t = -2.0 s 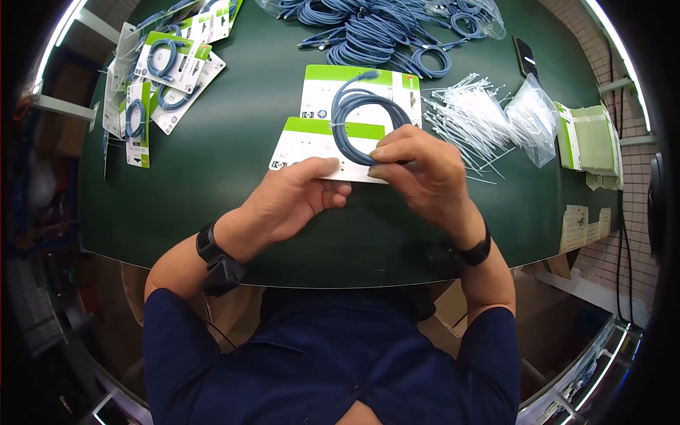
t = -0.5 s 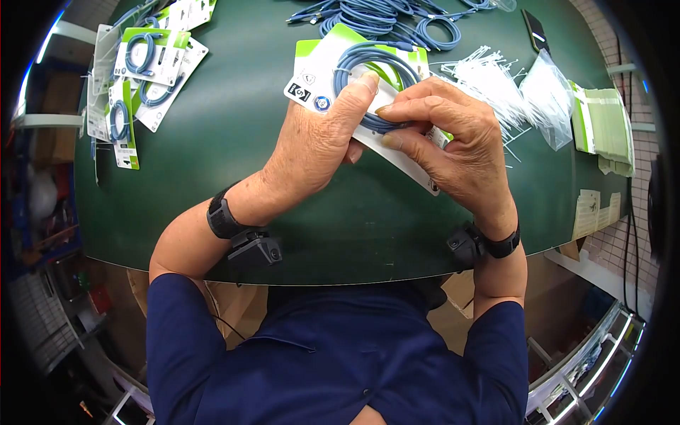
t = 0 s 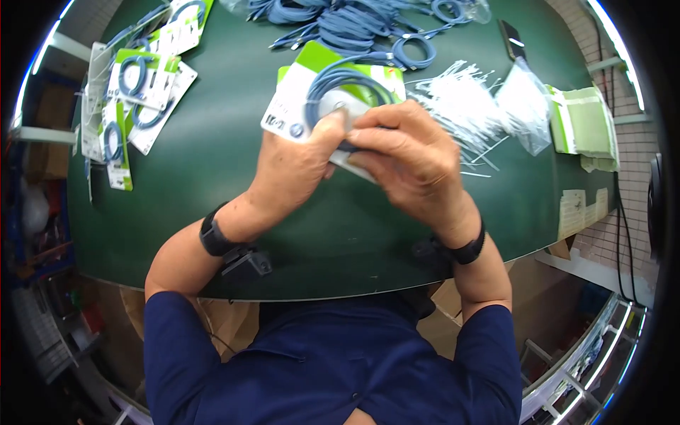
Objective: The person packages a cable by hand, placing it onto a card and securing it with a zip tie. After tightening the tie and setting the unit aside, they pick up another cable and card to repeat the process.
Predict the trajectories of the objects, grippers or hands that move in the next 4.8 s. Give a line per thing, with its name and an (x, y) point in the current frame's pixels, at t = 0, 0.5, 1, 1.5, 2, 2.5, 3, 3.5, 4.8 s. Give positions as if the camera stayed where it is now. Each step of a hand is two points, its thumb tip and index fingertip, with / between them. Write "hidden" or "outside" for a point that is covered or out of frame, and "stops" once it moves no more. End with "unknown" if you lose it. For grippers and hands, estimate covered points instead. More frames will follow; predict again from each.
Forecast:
green and white packaging card: (338, 112) (307, 65) (325, 78) (334, 86) (353, 130) (390, 237) (386, 243) (385, 246) (153, 97)
coiled blue cable: (348, 106) (285, 57) (305, 70) (318, 80) (344, 144) (450, 284) (450, 282) (450, 281) (155, 98)
white zip tie: hidden hidden hidden hidden (450, 82) (482, 144) (439, 190) (404, 211) hidden
left hand: (345, 114)/(340, 104) (280, 59)/(276, 54) (301, 75)/(296, 67) (312, 90)/(294, 68) (327, 135)/(322, 115) (355, 225)/(386, 210) (359, 231)/(389, 222) (365, 232)/(388, 219) (156, 122)/(175, 111)
right hand: (361, 151)/(354, 132) (450, 113)/(450, 105) (449, 112)/(449, 108) (455, 106)/(455, 105) (467, 88)/(470, 83) (490, 146)/(504, 138) (434, 200)/(443, 181) (404, 212)/(404, 202) (173, 174)/(155, 177)

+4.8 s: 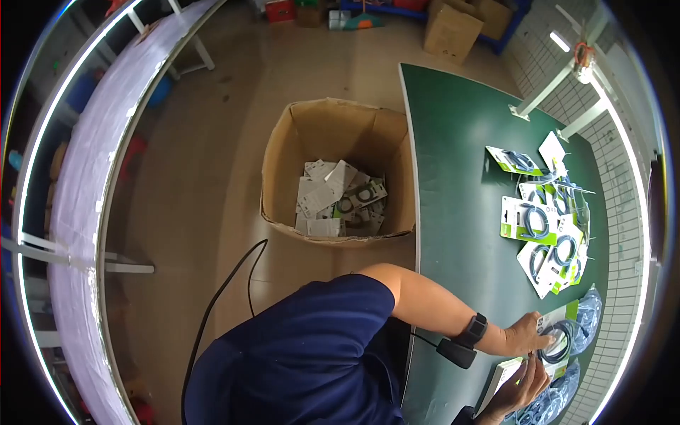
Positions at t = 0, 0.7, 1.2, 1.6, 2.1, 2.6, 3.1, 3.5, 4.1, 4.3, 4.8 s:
green and white packaging card: (557, 340) (553, 346) (558, 371) (549, 419) outside outside (531, 424) (529, 423) (526, 421) (524, 420) (533, 424)
coiled blue cable: (556, 341) (556, 346) (559, 369) (546, 419) outside outside (529, 424) (525, 423) (524, 421) (523, 422) outside
left hand: (548, 344)/(543, 337) (548, 341)/(545, 337) (556, 367)/(555, 361) (546, 420)/(552, 413) (533, 424)/(539, 417) (532, 424)/(540, 417) (531, 424)/(540, 415) (526, 422)/(532, 416) (520, 423)/(522, 419) (519, 423)/(521, 418) outside/(528, 423)
right hand: (528, 362)/(534, 358) (528, 362)/(532, 363) (526, 387)/(530, 388) (517, 422)/outside outside outside outside outside outside outside outside

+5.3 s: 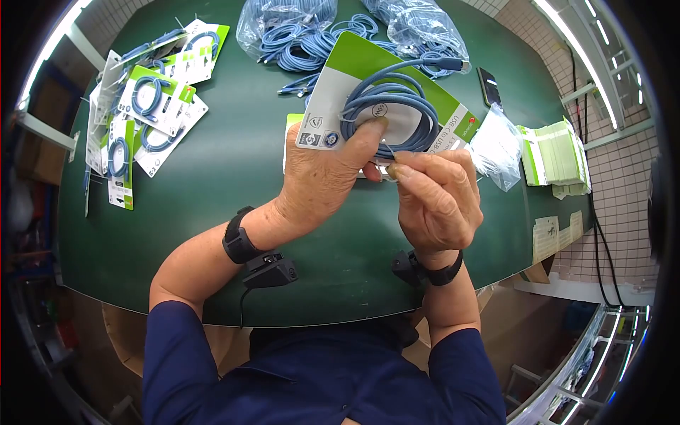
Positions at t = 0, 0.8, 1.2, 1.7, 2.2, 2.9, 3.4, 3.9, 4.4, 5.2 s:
green and white packaging card: (385, 103) (348, 95) (430, 141) (499, 247) (474, 290) (478, 352) (427, 355) (352, 315) (349, 145) (347, 176)
coiled blue cable: (389, 117) (322, 84) (413, 125) (514, 230) (471, 289) (470, 360) (439, 361) (392, 358) (328, 139) (334, 173)
white zip tie: (391, 155) hidden hidden hidden hidden hidden (466, 331) (384, 314) (331, 181) (337, 201)
left hand: (388, 134)/(384, 118) (319, 136)/(320, 107) (400, 164)/(407, 144) (503, 242)/(523, 222) (496, 278)/(501, 266) (489, 346)/(492, 340) (428, 342)/(433, 335) (368, 309)/(351, 293) (324, 170)/(337, 145) (332, 167)/(332, 136)
right hand: (392, 168)/(400, 168) (408, 219)/(417, 223) (467, 293)/(472, 292) (544, 333)/(537, 327) (511, 361)/(507, 349) (507, 365)/(504, 356) (488, 319)/(493, 316) (408, 319)/(417, 312) (424, 144)/(431, 115) (384, 157)/(387, 129)

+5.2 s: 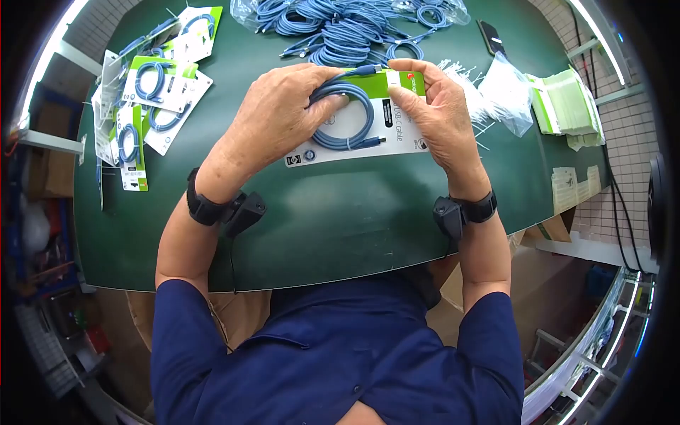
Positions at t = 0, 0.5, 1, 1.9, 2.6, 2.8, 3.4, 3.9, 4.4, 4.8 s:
green and white packaging card: (356, 117) (369, 119) (365, 131) (358, 134) (398, 150) (405, 148) (399, 146) (404, 154) (398, 164) (400, 162)
coiled blue cable: (342, 115) (361, 121) (366, 141) (362, 145) (389, 158) (400, 155) (393, 154) (397, 161) (398, 172) (398, 170)
white zip tie: (348, 142) (364, 140) (369, 122) (361, 124) (389, 133) (399, 131) (392, 128) (398, 136) (398, 142) (398, 144)
white zip tie: hidden hidden hidden hidden hidden hidden (439, 89) (457, 77) (408, 126) (399, 130)
left hand: (340, 107)/(336, 80) (357, 115)/(367, 83) (344, 150)/(351, 135) (336, 149)/(345, 139) (365, 155)/(373, 148) (376, 151)/(385, 145) (371, 149)/(376, 145) (377, 158)/(380, 153) (374, 170)/(381, 162) (375, 169)/(382, 160)
right hand: (391, 95)/(390, 70) (382, 110)/(385, 93) (379, 140)/(385, 127) (373, 144)/(381, 134) (433, 116)/(435, 111) (433, 113)/(435, 111) (447, 88)/(449, 83) (456, 77)/(449, 74) (424, 86)/(417, 87) (410, 94)/(404, 98)

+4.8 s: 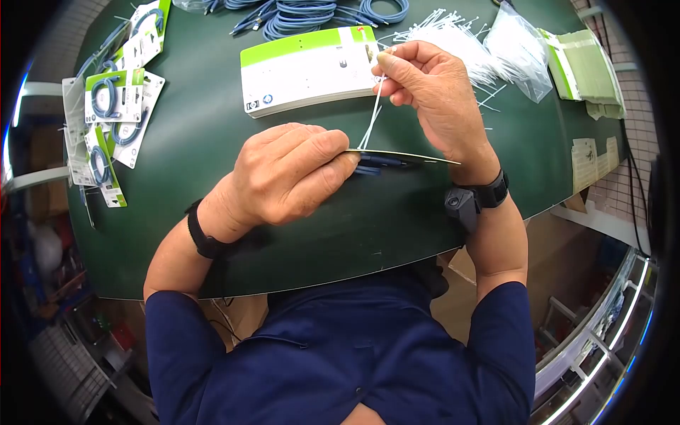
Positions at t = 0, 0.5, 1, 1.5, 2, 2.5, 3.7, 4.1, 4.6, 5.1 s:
green and white packaging card: (374, 155) (372, 153) (376, 155) (361, 151) (350, 154) (354, 158) (357, 166) (352, 161) (348, 161) (343, 154)
coiled blue cable: (372, 166) (370, 165) (380, 165) (346, 159) (343, 157) (345, 157) (350, 167) (344, 160) (341, 160) (335, 154)
white zip tie: (369, 130) (362, 146) (356, 162) (349, 178) (350, 177) (359, 182) (360, 191) (357, 187) (354, 188) (350, 183)
white zip tie: (375, 106) (369, 165) (372, 172) (349, 111) (354, 104) (347, 105) (347, 110) (330, 102) (360, 141) (337, 110)
left hand: (341, 167)/(347, 155) (343, 164)/(348, 155) (344, 164)/(349, 156) (329, 149)/(331, 132) (335, 141)/(334, 125) (337, 139)/(338, 124) (339, 148)/(341, 135) (334, 141)/(338, 128) (327, 137)/(332, 125) (321, 131)/(344, 105)
right hand: (385, 57)/(379, 62) (356, 117)/(356, 114) (358, 132)/(350, 119) (368, 129)/(369, 86) (354, 145)/(357, 110) (348, 117)/(355, 107) (346, 91)/(353, 84) (337, 102)/(322, 86) (353, 132)/(331, 118) (349, 139)/(332, 124)

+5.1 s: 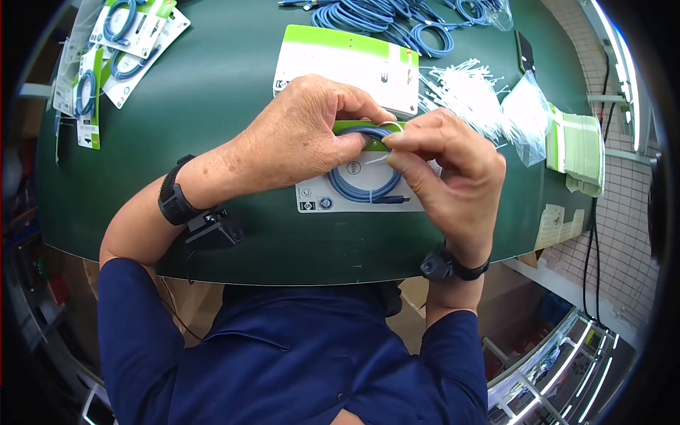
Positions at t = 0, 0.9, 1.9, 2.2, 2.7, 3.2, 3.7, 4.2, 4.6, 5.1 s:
green and white packaging card: (372, 168) (367, 157) (369, 154) (369, 154) (369, 156) (374, 157) (377, 156) (388, 160) (386, 169) (389, 182)
coiled blue cable: (364, 165) (360, 155) (360, 151) (360, 150) (360, 152) (362, 155) (361, 150) (364, 154) (365, 163) (363, 170)
white zip tie: (371, 197) (367, 189) (369, 185) (372, 183) (371, 185) (373, 186) (374, 191) (377, 199) (376, 207) (357, 192)
white zip tie: (393, 127) (394, 129) (379, 116) (381, 116) (380, 115) (380, 118) (377, 118) (377, 117) (384, 126) (406, 129)
left hand: (359, 139)/(387, 122) (353, 127)/(388, 107) (351, 125)/(382, 105) (351, 119)/(382, 99) (349, 127)/(380, 108) (353, 129)/(385, 111) (348, 119)/(388, 100) (351, 122)/(391, 98) (360, 132)/(397, 109) (339, 157)/(399, 145)
right hand: (391, 158)/(388, 139) (389, 163)/(394, 163) (379, 147)/(376, 133) (382, 144)/(380, 127) (378, 142)/(377, 131) (379, 142)/(371, 128) (476, 94)/(480, 75) (446, 136)/(397, 114) (428, 125)/(387, 103) (419, 118)/(415, 116)

